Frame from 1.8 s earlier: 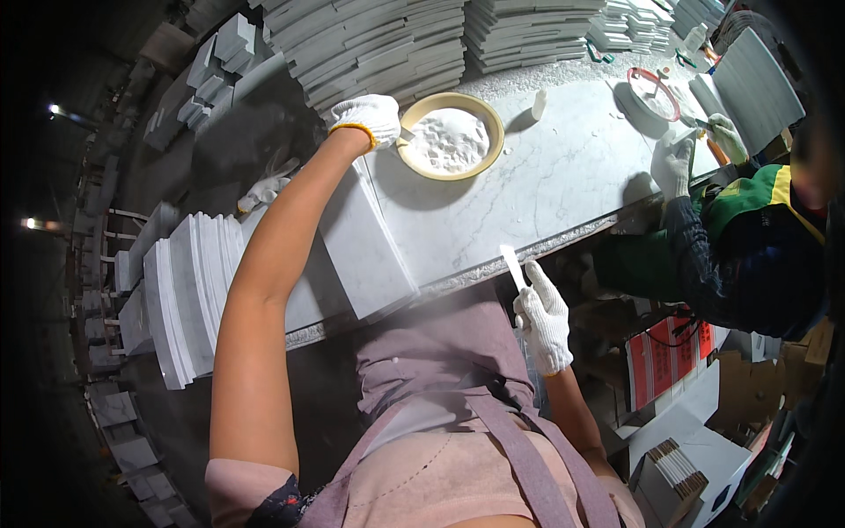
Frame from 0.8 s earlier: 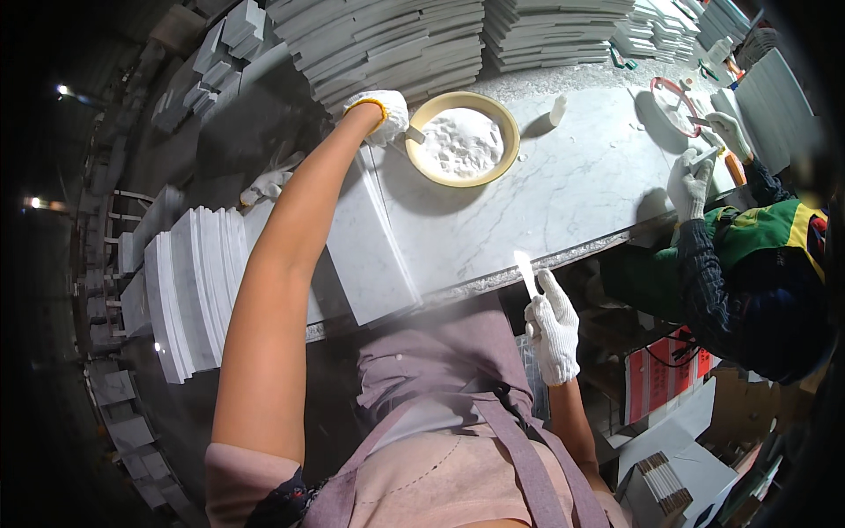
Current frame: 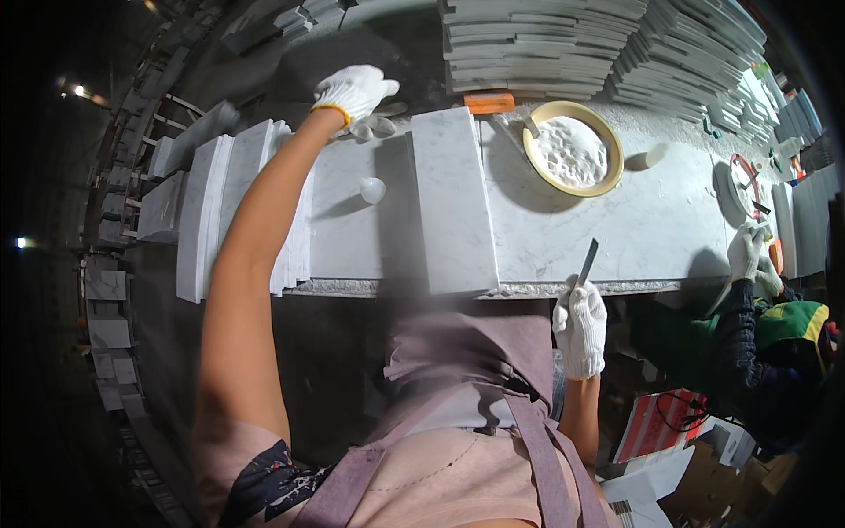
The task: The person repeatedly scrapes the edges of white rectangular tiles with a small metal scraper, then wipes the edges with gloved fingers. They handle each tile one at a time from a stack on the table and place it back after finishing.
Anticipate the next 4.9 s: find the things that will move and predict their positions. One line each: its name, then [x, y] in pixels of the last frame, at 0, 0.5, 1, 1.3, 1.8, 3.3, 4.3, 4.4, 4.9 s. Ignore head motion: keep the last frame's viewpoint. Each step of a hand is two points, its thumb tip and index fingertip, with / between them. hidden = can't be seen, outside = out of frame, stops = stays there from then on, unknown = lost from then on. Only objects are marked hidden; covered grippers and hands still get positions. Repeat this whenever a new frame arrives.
small metal scraper blade: [588, 263] [609, 224] [616, 217] [610, 223] [607, 225] [610, 205] [607, 208] stops
small whitish piece of sandpaper: hidden hidden hidden hidden hidden [478, 224] [442, 122] hidden hidden
spare white glove with yellow cuff: [375, 124] [367, 117] [374, 99] [363, 113] stops
left hand: [389, 85]/[370, 92] [351, 129]/[357, 111] [384, 112]/[384, 96] [447, 107]/[444, 101] [447, 108]/[439, 100] [472, 219]/[480, 213] [442, 133]/[437, 138] [436, 131]/[430, 136] [424, 155]/[428, 160]
right hand: [578, 287]/[568, 280] [602, 246]/[605, 236] [609, 239]/[611, 231] [601, 242]/[606, 233] [599, 245]/[605, 234] [602, 229]/[607, 220] [599, 230]/[604, 222] stops

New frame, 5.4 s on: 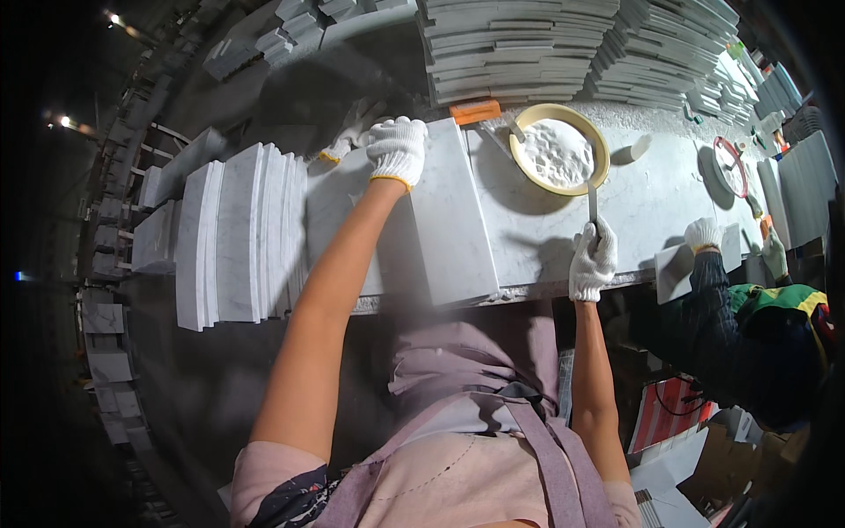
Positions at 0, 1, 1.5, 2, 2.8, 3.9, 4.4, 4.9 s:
small metal scraper blade: [593, 207] [612, 223] [620, 286] [614, 271] [607, 302] [613, 304] [603, 201] [582, 176]
small whitish piece of sandpaper: hidden hidden hidden hidden [365, 142] [354, 163] stops
left hand: [416, 139]/[414, 139] [427, 275]/[438, 274] [451, 235]/[441, 235] [416, 175]/[415, 176] [359, 151]/[358, 144] [499, 336]/[518, 290] [508, 363]/[525, 357] [508, 360]/[514, 349]
right hand: [587, 228]/[592, 220] [605, 246]/[604, 238] [609, 302]/[609, 295] [602, 292]/[603, 285] [599, 323]/[597, 313] [607, 319]/[601, 309] [617, 220]/[617, 207] [591, 180]/[589, 179]

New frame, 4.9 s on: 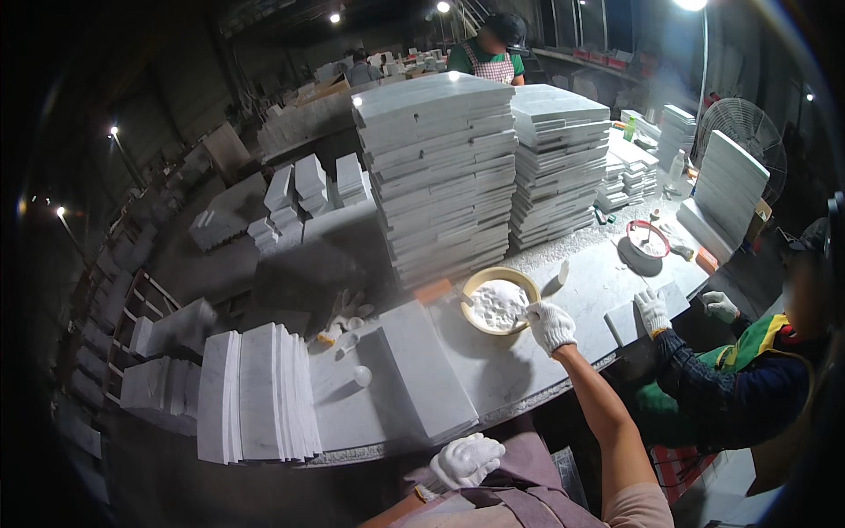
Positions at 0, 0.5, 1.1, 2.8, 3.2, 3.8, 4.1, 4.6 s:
left hand: [499, 460]/[502, 451] [463, 418]/[457, 394] [445, 380]/[437, 356] [446, 395]/[442, 374] [454, 405]/[445, 386] [445, 392]/[437, 372] [446, 386]/[439, 365] [447, 381]/[440, 366]
right hand: [531, 314]/[529, 314] [519, 376]/[517, 361] [487, 381]/[484, 369] stops

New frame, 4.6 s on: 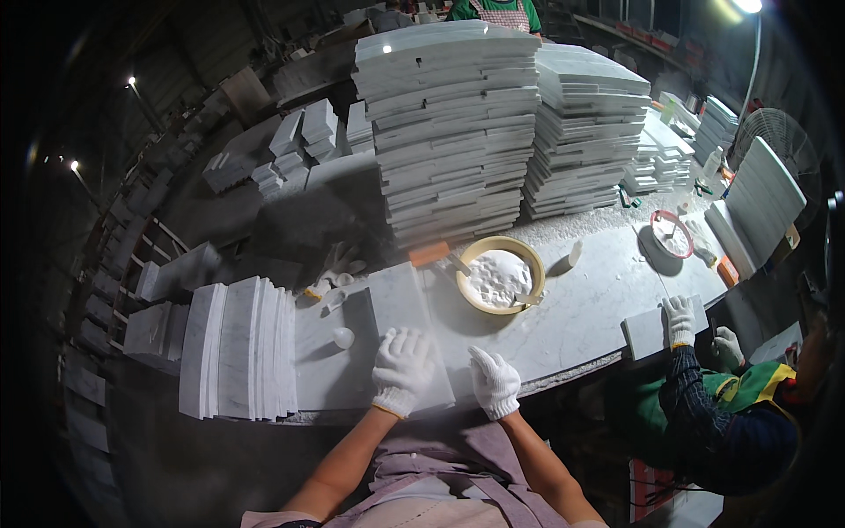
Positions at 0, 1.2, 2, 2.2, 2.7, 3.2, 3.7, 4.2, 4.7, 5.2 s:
left hand: [430, 355]/[425, 338] [435, 377]/[429, 362] [431, 365]/[426, 341] [433, 339]/[427, 318] [440, 362]/[429, 333] [436, 424]/[431, 406] [429, 354]/[421, 325] [427, 355]/[419, 330] [429, 367]/[419, 343] [431, 380]/[420, 360]

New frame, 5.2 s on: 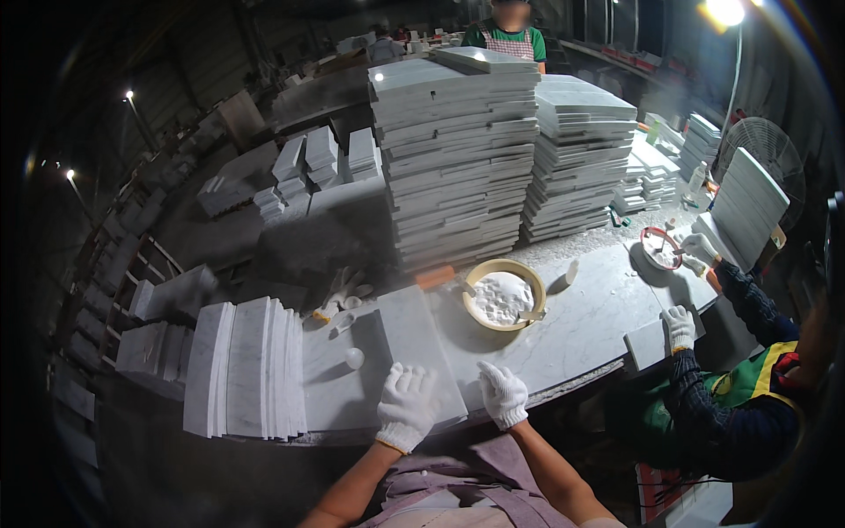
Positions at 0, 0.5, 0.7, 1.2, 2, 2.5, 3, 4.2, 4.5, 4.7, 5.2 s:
left hand: [443, 396]/[431, 376] [457, 446]/[466, 437] [448, 407]/[450, 389] [417, 296]/[416, 288] [419, 292]/[417, 282] [461, 380]/[469, 360] [461, 429]/[455, 402] [450, 413]/[438, 382] [446, 406]/[434, 380] [440, 377]/[429, 353] [444, 397]/[434, 374]
right hand: [485, 377]/[482, 363] [485, 376]/[483, 363] [484, 376]/[482, 363] [485, 380]/[481, 366] [484, 380]/[480, 366] [484, 377]/[481, 364] [490, 374]/[484, 360] [490, 375]/[482, 362] [499, 380]/[495, 364] [525, 377]/[522, 364] [538, 311]/[544, 297]

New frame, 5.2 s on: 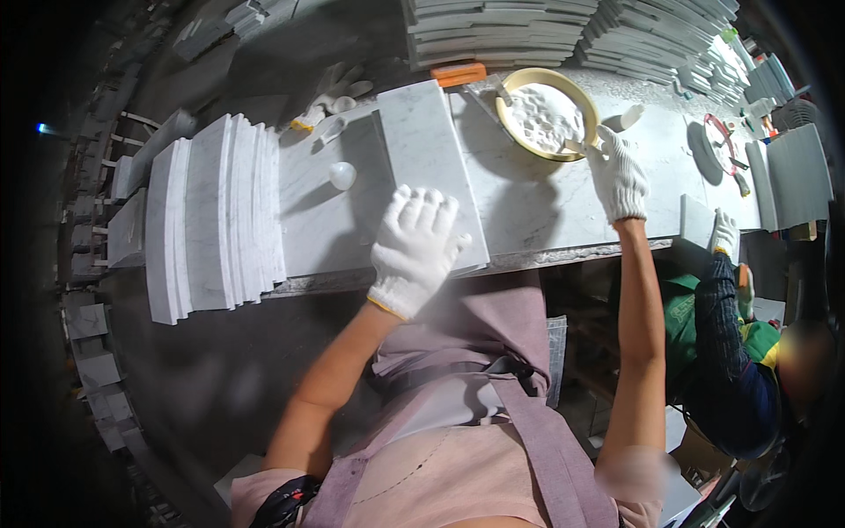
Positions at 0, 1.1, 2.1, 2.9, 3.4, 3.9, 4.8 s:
small metal scraper blade: [581, 148] [438, 171] [477, 309] [502, 277] [496, 281] [504, 279] [514, 275]
small whitish piece of sandpaper: [330, 129] [330, 129] [330, 129] [330, 129] [330, 129] [333, 127] [399, 116]
left hand: [460, 236]/[450, 203] [442, 268]/[444, 250] [405, 267]/[402, 245] [459, 213]/[449, 183] [446, 268]/[446, 247] [334, 141]/[333, 129] [391, 128]/[385, 135]
right hand: [591, 148]/[599, 133] [469, 176]/[455, 162] [519, 300]/[495, 290] [525, 295]/[505, 271] [519, 302]/[501, 274] [525, 297]/[509, 272] [534, 294]/[520, 270]

